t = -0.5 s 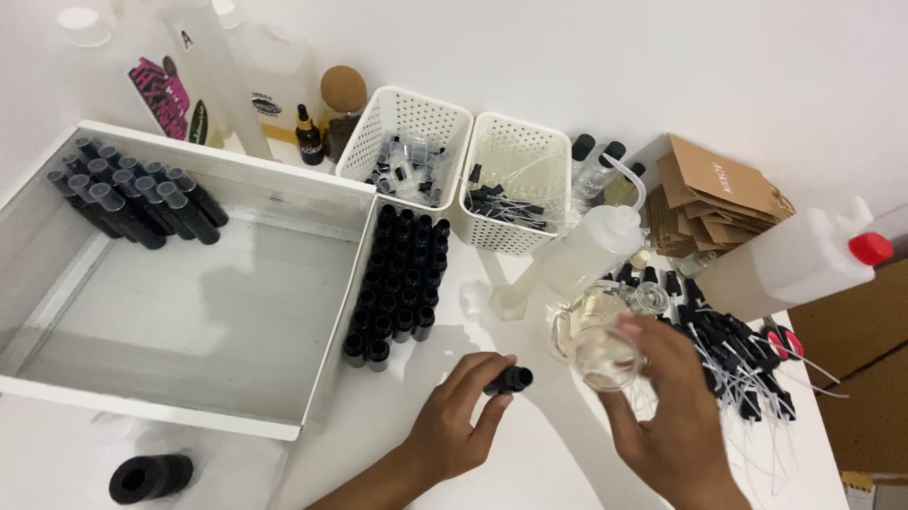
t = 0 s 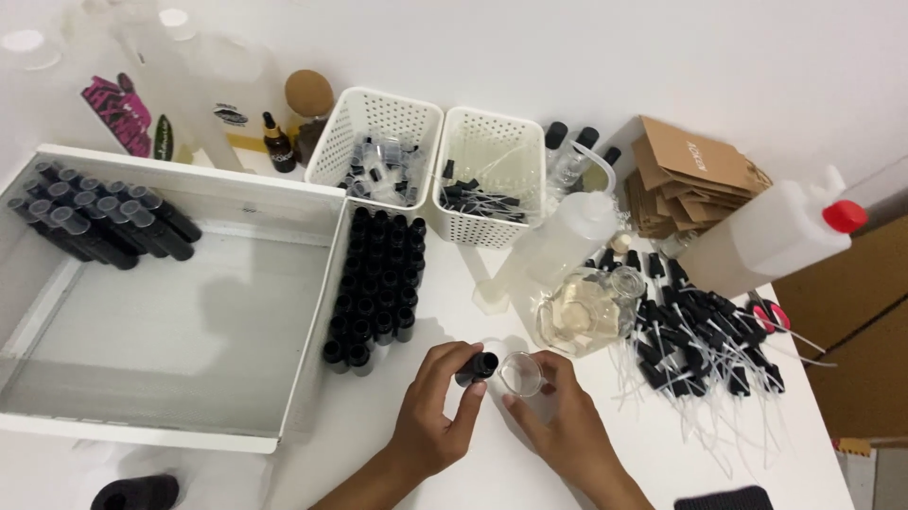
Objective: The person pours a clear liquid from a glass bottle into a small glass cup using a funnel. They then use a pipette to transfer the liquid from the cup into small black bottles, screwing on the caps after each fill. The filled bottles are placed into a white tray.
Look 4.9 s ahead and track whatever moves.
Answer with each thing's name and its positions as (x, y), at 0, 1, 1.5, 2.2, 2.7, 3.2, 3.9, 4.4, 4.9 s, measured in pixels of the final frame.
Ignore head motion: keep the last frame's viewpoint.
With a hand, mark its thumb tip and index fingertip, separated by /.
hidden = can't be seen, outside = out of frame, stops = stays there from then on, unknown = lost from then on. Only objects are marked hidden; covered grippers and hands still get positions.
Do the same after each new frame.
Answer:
small black bottle: (475, 368) (474, 367) (478, 370) (488, 381) (484, 388) (492, 393) (476, 397) (475, 400) (469, 408)
black spray cap with dip tube: hidden (657, 309) (802, 360) (593, 361) (536, 381) (534, 386) (509, 387) (507, 392) (497, 399)
left hand: (477, 384)/(477, 348) (476, 385)/(477, 348) (479, 386)/(480, 348) (484, 394)/(487, 359) (476, 404)/(491, 365) (482, 406)/(498, 372) (494, 404)/(488, 373) (493, 410)/(488, 371) (476, 425)/(497, 385)
right hand: (508, 401)/(532, 361) (651, 317)/(654, 308) (800, 390)/(819, 338) (585, 384)/(599, 345) (525, 399)/(519, 364) (509, 377)/(556, 404) (503, 400)/(504, 372) (504, 409)/(505, 375) (491, 415)/(471, 382)

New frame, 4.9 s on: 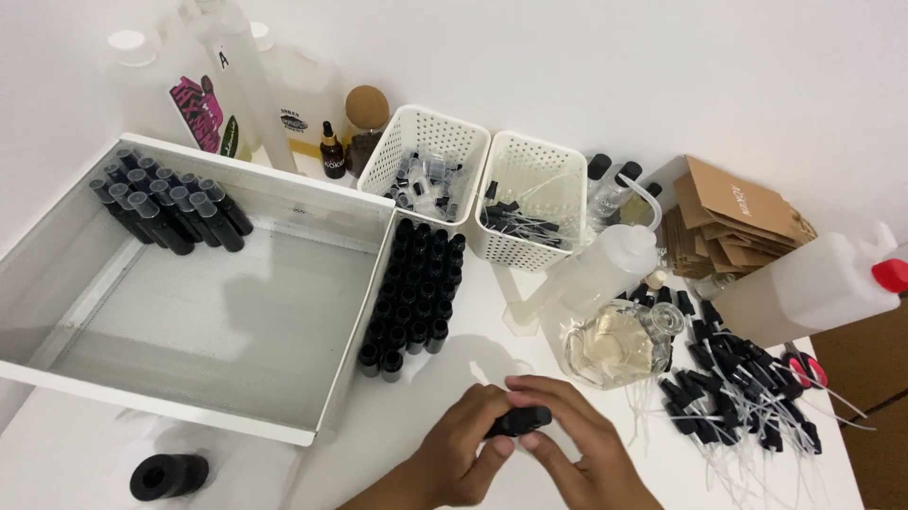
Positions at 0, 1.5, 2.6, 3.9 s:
small black bottle: (501, 424) (478, 392) (630, 338) (631, 316)
black spray cap with dip tube: (529, 418) (492, 390) (630, 306) (627, 282)
left hand: (508, 441)/(529, 404) (474, 396)/(489, 376) (449, 276)/(462, 265) (467, 157)/(477, 129)
right hand: (523, 433)/(504, 398) (477, 394)/(473, 379) (633, 320)/(597, 317) (643, 294)/(595, 316)

